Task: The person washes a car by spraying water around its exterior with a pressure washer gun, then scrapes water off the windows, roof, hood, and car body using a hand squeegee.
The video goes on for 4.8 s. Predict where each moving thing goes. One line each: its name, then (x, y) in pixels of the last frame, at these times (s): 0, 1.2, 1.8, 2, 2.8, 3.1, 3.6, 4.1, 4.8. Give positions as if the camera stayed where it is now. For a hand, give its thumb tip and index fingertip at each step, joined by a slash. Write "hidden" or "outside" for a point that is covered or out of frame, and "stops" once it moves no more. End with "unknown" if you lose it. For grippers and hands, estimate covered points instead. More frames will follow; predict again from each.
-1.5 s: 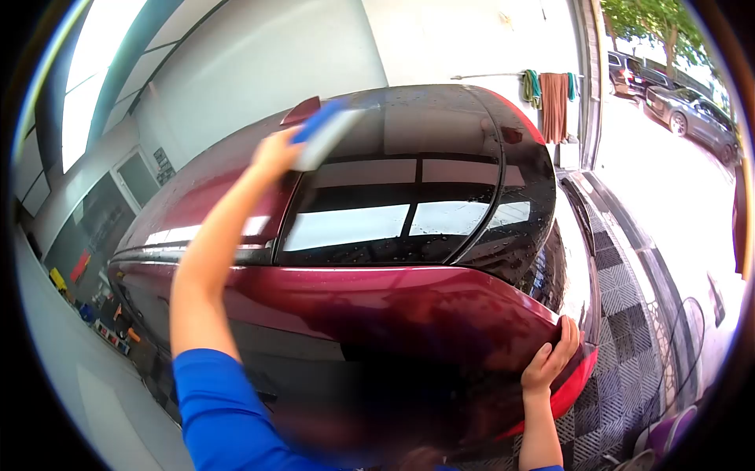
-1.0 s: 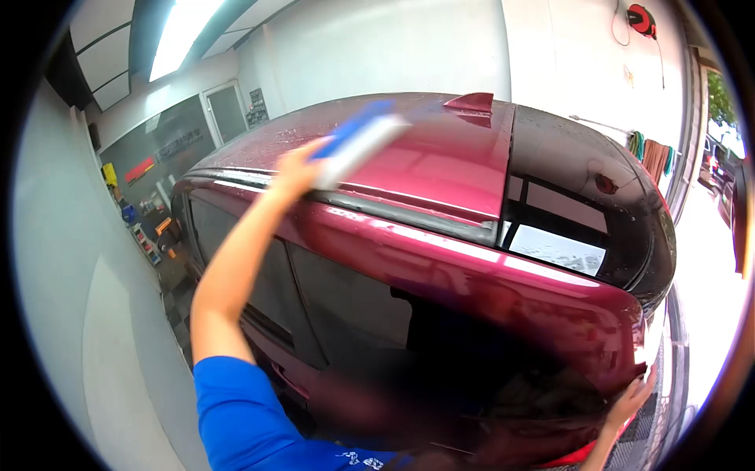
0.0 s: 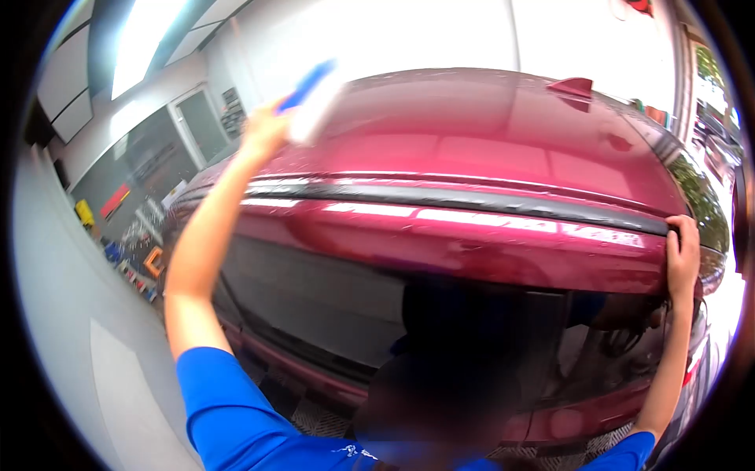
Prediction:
blue and white hand squeegee: (310, 100) (195, 141) (221, 144) (167, 185) (160, 203) (149, 266) (270, 367) (352, 411) (500, 425)
left hand: (294, 115)/(290, 102) (193, 152)/(193, 143) (217, 149)/(216, 145) (178, 170)/(175, 168) (149, 215)/(149, 204) (158, 279)/(144, 259) (162, 311)/(157, 297) (166, 318)/(162, 302) (192, 334)/(194, 320)
right hand: (676, 234)/(675, 224) (319, 204)/(330, 184) (335, 205)/(350, 187) (374, 208)/(387, 188) (205, 231)/(209, 221) (136, 271)/(162, 263) (260, 342)/(287, 341) (323, 387)/(333, 395) (453, 436)/(492, 445)

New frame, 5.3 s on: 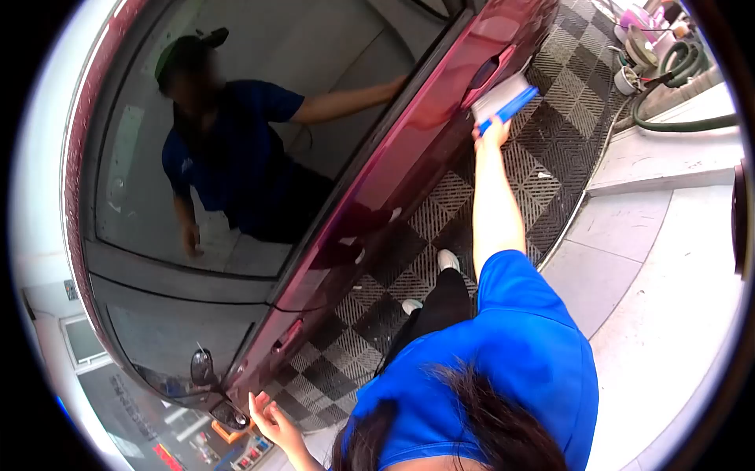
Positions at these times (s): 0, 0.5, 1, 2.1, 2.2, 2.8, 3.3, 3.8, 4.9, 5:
blue and white hand squeegee: (505, 105) (404, 229) (335, 326) (305, 341) (298, 353) (263, 394) (142, 421) (177, 425) (221, 447) (195, 434)
left hand: (272, 409)/(249, 394) (275, 425)/(260, 414) (256, 458)/(247, 454) (206, 451)/(201, 447) (200, 445)/(196, 441) (198, 442)/(196, 441) (198, 441)/(196, 439) (199, 445)/(197, 444) (204, 441)/(200, 439) (205, 446)/(197, 439)
right hand: (489, 115)/(501, 111) (395, 239)/(392, 240) (321, 326)/(321, 324) (299, 344)/(304, 343) (292, 353)/(294, 357) (257, 394)/(255, 389) (176, 420)/(162, 432) (191, 427)/(187, 431) (228, 445)/(230, 451) (210, 442)/(212, 443)

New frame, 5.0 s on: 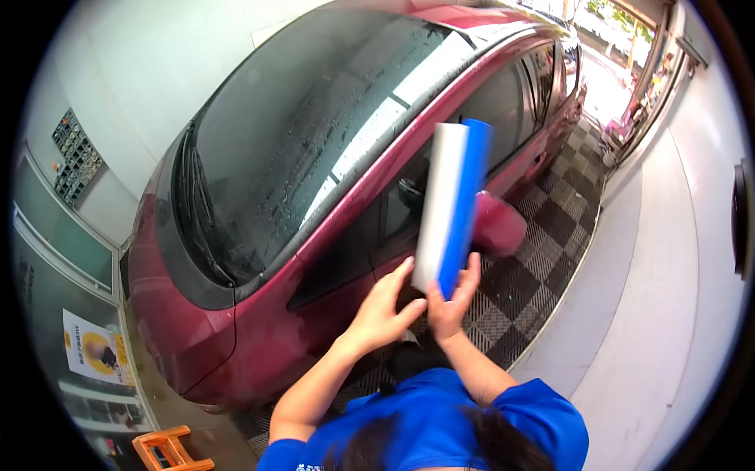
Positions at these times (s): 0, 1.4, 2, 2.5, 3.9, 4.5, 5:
blue and white hand squeegee: (454, 206) (348, 54) (440, 26) (193, 144) (369, 186) (235, 385) (190, 360)
left hand: (415, 303)/(405, 264) (335, 81)/(324, 71) (411, 31)/(416, 20) (210, 141)/(201, 138) (363, 260)/(342, 236) (277, 385)/(266, 401) (220, 392)/(198, 387)
right hand: (439, 283)/(476, 256) (454, 78)/(445, 69) (451, 77)/(446, 71) (448, 74)/(447, 73) (460, 80)/(446, 70) (333, 176)/(317, 164) (249, 287)/(244, 281)

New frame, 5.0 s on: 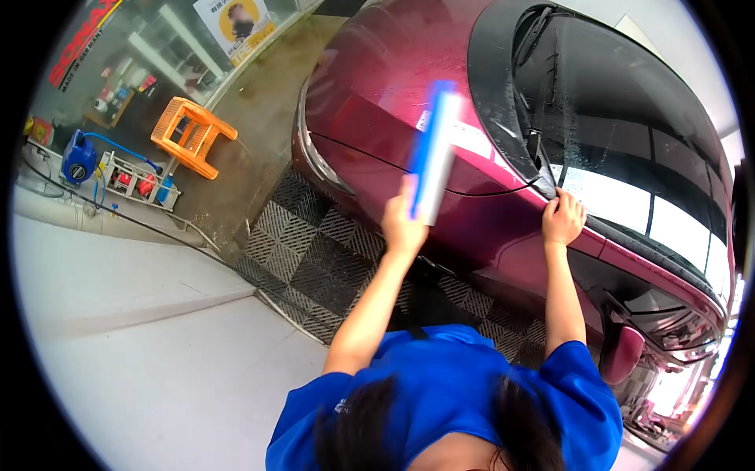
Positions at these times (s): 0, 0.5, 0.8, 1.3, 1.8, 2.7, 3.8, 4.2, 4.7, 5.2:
blue and white hand squeegee: (435, 153) (274, 136) (453, 76) (369, 18) (311, 30) (305, 67) (257, 3) outside outside outside
left hand: (414, 207)/(404, 177) (288, 143)/(273, 141) (409, 96)/(418, 75) (358, 42)/(354, 32) (321, 35)/(314, 30) (303, 73)/(297, 73) (249, 15)/(250, 17) outside outside outside
right hand: (559, 199)/(560, 190) (564, 202)/(565, 188) (461, 98)/(480, 88) (434, 81)/(461, 75) (435, 83)/(459, 73) (437, 84)/(459, 74) (360, 86)/(375, 89) outside outside outside

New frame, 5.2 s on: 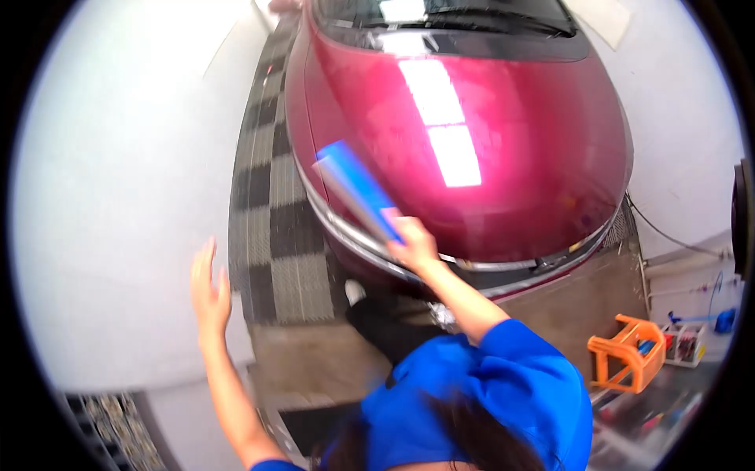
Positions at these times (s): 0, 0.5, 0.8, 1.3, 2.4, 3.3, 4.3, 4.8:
blue and white hand squeegee: (356, 194) (444, 46) (371, 67) (274, 129) (298, 186) (254, 73) outside (254, 1)
left hand: (215, 276)/(207, 249) (204, 348)/(204, 347) (168, 288)/(171, 284) (175, 218)/(180, 213) (193, 110)/(199, 109) (240, 96)/(248, 92) (286, 4)/outside (256, 9)/(251, 4)
right hand: (406, 235)/(402, 207) (409, 76)/(414, 58) (387, 119)/(386, 93) (307, 154)/(289, 138) (299, 188)/(299, 186) (244, 102)/(252, 92) (296, 26)/(305, 20) (309, 9)/(315, 1)

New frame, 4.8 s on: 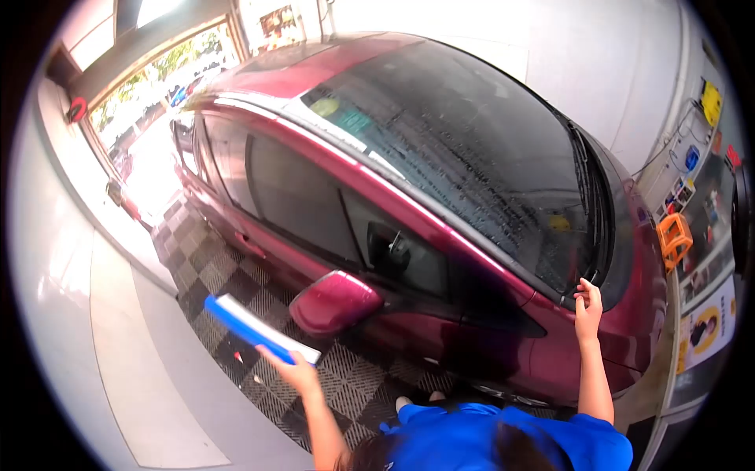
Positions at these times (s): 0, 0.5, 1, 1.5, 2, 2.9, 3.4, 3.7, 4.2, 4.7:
blue and white hand squeegee: (260, 331) (301, 77) (555, 153) (334, 64) (583, 259) (306, 147) (288, 113) (238, 73) (345, 58) (248, 58)
left hand: (294, 350)/(261, 343) (288, 108)/(292, 88) (553, 163)/(544, 163) (337, 92)/(337, 76) (545, 271)/(565, 253) (274, 190)/(272, 162) (265, 112)/(275, 97) (225, 83)/(226, 74) (330, 55)/(340, 46) (240, 65)/(240, 60)
right hand: (579, 298)/(581, 281) (562, 284)/(561, 276) (564, 282)/(561, 282) (564, 283)/(560, 282) (590, 309)/(593, 300) (454, 259)/(456, 248) (358, 156)/(362, 150) (369, 159)/(372, 154) (366, 163)/(374, 161) (366, 164)/(377, 161)

